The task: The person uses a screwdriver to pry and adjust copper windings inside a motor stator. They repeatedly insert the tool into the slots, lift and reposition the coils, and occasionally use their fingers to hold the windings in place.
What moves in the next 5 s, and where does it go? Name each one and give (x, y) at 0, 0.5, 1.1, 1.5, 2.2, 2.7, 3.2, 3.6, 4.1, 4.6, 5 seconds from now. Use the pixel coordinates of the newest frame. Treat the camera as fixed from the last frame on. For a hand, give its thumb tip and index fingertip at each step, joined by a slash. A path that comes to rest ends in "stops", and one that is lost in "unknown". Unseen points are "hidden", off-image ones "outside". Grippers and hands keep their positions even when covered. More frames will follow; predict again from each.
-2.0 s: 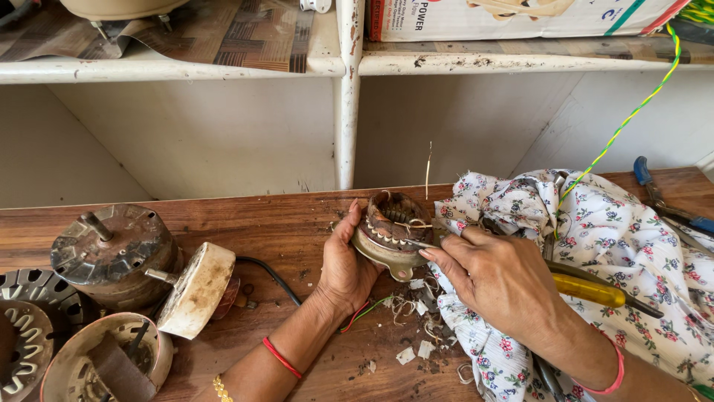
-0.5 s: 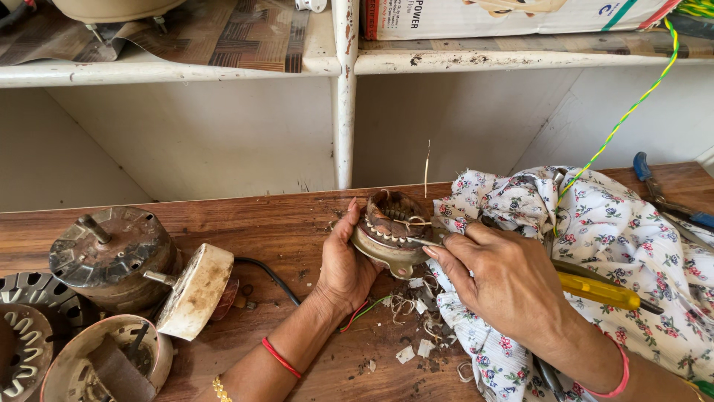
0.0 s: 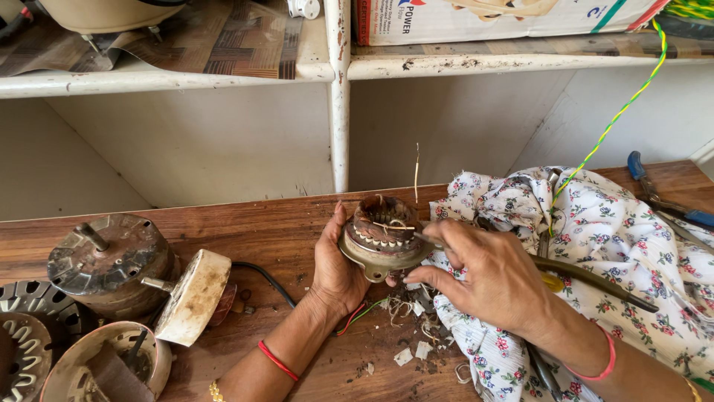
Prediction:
yellow-handled screwdriver: (508, 266) (510, 259) (503, 250) (498, 248) (523, 256) (517, 249) (528, 241) (529, 248) (529, 249) (517, 244) (511, 243)
left hand: (336, 204)/(384, 208) (358, 202)/(393, 213) (403, 275)/(383, 219) (411, 268)/(376, 225) (409, 270)/(374, 229) (408, 271)/(375, 233) (406, 268)/(375, 230) (403, 270)/(377, 234) (401, 269)/(377, 229) (397, 271)/(372, 232) (394, 272)/(374, 228)
right hand: (416, 278)/(430, 233) (430, 275)/(428, 253) (436, 260)/(430, 240) (423, 263)/(417, 240) (446, 251)/(416, 223) (441, 255)/(414, 232) (457, 243)/(435, 223) (456, 256)/(427, 235) (456, 259)/(428, 234) (447, 250)/(421, 234) (441, 248)/(418, 239)

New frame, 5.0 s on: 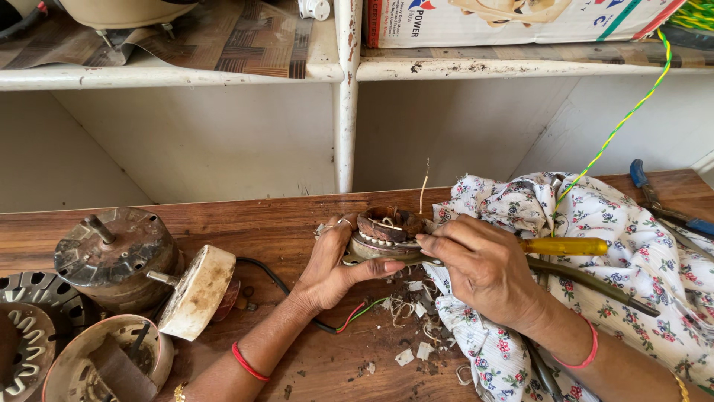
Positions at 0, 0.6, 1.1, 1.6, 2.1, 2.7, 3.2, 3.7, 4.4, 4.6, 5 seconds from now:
yellow-handled screwdriver: (515, 245) (525, 249) (526, 249) (514, 251) (516, 255) (519, 256) stops

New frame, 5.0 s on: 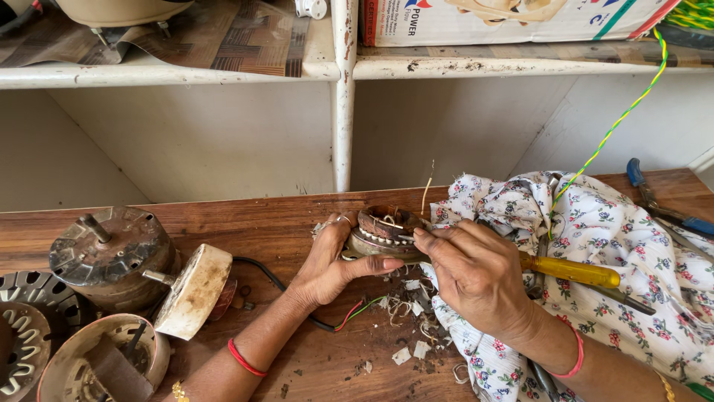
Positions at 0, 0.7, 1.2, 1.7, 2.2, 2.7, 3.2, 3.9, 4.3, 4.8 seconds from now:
yellow-handled screwdriver: (519, 260) (518, 256) (516, 253) (520, 255) (515, 254) (527, 260) (530, 273) (522, 272) (514, 272) (507, 273)
left hand: (397, 269)/(383, 228) (396, 268)/(384, 229) (396, 268)/(383, 228) (396, 270)/(381, 229) (396, 270)/(383, 228) (381, 267)/(368, 227) (370, 269)/(367, 224) (370, 267)/(369, 224) (371, 267)/(363, 223) (365, 254)/(367, 215)
right hand: (434, 247)/(420, 231) (435, 247)/(423, 236) (436, 250)/(420, 240) (441, 249)/(425, 239) (433, 248)/(423, 241) (441, 232)/(441, 230) (451, 231)/(455, 229) (441, 238)/(446, 234) (455, 234)/(456, 228) (428, 269)/(431, 248)

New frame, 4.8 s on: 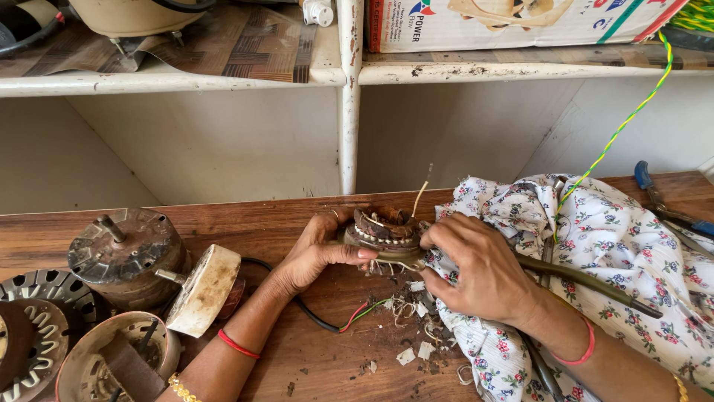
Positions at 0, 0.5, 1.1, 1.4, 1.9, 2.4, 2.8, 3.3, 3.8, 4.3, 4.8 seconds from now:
motor stator with copper windings: (386, 234) (387, 238) (391, 244) (390, 246) (394, 247) (393, 245) stops
yellow-handled screwdriver: (508, 274) (519, 277) (519, 277) (517, 277) (521, 272) (524, 284) (525, 249) (525, 241) (523, 242) (492, 247) (488, 251)
left hand: (368, 255)/(370, 218) (379, 272)/(370, 206) (409, 292)/(350, 186) (402, 286)/(356, 193) (400, 292)/(345, 188) (398, 290)/(345, 188) (396, 289)/(350, 192) stops
right hand: (430, 270)/(432, 250) (434, 256)/(431, 258) (422, 266)/(430, 264) (415, 273)/(429, 261) (454, 224)/(471, 224) (475, 245)/(465, 225) (460, 224)/(445, 218) (428, 248)/(437, 240) (427, 248)/(436, 241) (442, 265)/(418, 239) (430, 262)/(404, 224)

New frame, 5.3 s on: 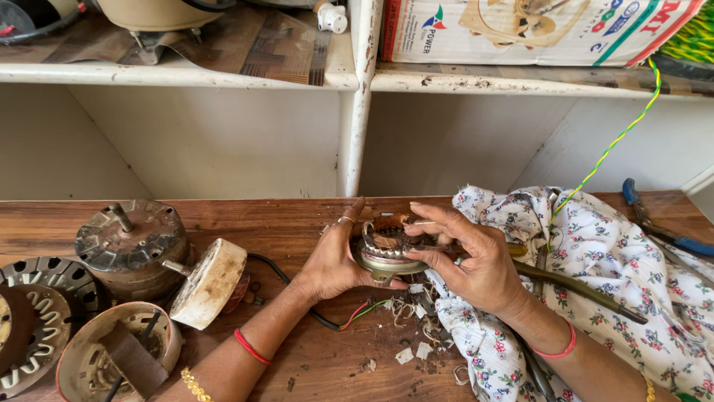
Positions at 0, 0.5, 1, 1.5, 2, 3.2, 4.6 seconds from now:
yellow-handled screwdriver: (489, 249) (484, 243) (498, 220) (486, 230) (514, 220) (503, 216) (504, 275)
right hand: (418, 254)/(417, 203) (422, 240)/(421, 195) (472, 197)/(489, 148) (437, 230)/(423, 204) (479, 180)/(469, 157) (459, 197)/(481, 201) (477, 312)/(472, 286)

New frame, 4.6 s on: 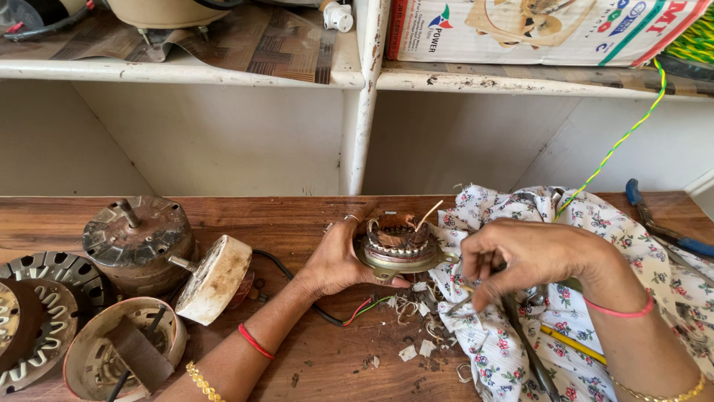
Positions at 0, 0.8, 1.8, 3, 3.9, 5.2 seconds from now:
left hand: (401, 290)/(376, 199) (401, 290)/(378, 201) (401, 292)/(375, 200) (400, 292)/(377, 201) (400, 292)/(378, 201) (402, 291)/(393, 215)
right hand: (481, 311)/(475, 286) (418, 254)/(410, 235) (416, 249)/(421, 245) (421, 258)/(419, 237) (431, 254)/(424, 238) (436, 251)/(433, 244)

